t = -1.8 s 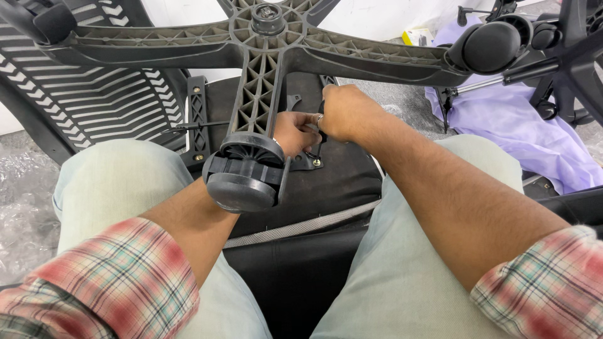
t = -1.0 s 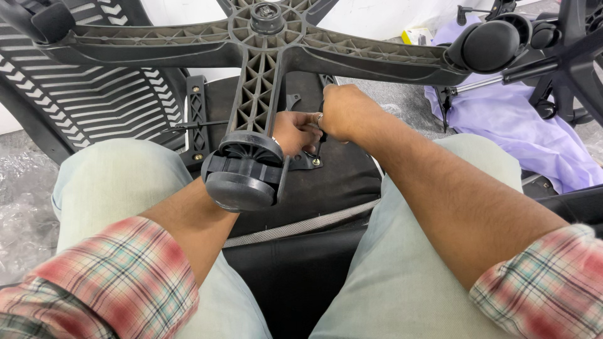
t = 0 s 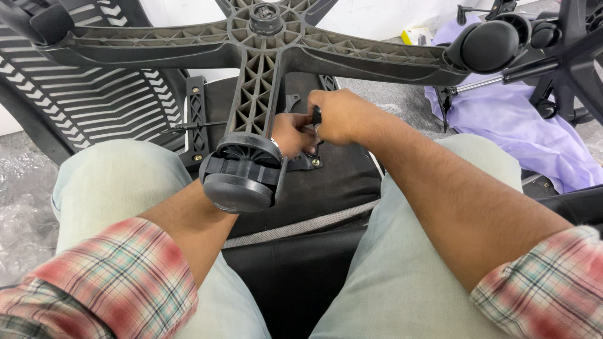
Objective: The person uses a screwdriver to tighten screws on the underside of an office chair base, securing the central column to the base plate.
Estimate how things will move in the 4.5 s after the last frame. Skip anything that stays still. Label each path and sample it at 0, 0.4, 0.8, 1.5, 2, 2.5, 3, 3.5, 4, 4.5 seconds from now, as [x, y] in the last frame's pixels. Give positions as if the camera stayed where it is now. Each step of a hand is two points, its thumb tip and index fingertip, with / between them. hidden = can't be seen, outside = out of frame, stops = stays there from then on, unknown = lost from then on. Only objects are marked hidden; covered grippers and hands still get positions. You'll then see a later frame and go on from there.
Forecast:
left hand: [318, 136]/[318, 122] [322, 135]/[313, 124] [320, 132]/[314, 118] [321, 134]/[311, 120] [319, 134]/[308, 121] [319, 135]/[306, 115] [320, 135]/[308, 117] [322, 138]/[309, 119] [323, 136]/[310, 125] [322, 138]/[310, 125]
right hand: [319, 134]/[317, 115] [298, 116]/[310, 102] [305, 120]/[327, 101] [300, 116]/[323, 99] [300, 117]/[324, 105] [299, 122]/[321, 109] [310, 123]/[322, 110] [307, 123]/[320, 111] [327, 101]/[316, 93] [333, 115]/[319, 95]

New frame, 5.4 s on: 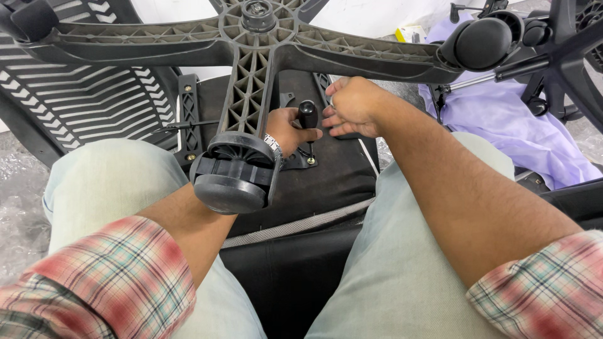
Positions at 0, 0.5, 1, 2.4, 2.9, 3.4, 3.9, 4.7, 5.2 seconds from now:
right hand: [336, 107]/[326, 94] [303, 124]/[313, 104] [303, 123]/[318, 107] [301, 122]/[311, 105] [300, 123]/[310, 106] [299, 123]/[314, 107] [298, 124]/[312, 108] [305, 127]/[315, 113] [306, 125]/[312, 109]

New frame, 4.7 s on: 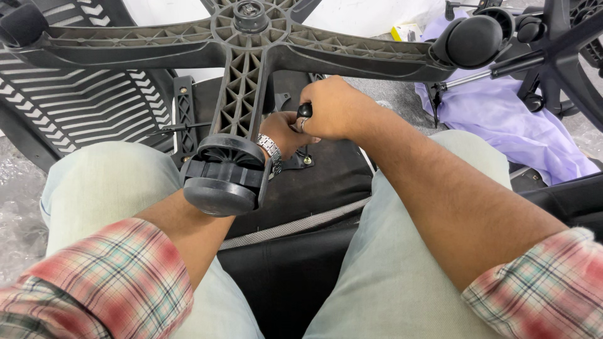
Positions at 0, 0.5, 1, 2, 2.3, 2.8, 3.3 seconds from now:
right hand: [302, 128]/[312, 114] [302, 126]/[308, 110] [304, 123]/[320, 106] [294, 125]/[315, 102] [295, 122]/[319, 104] [297, 122]/[324, 105] [308, 128]/[297, 104]

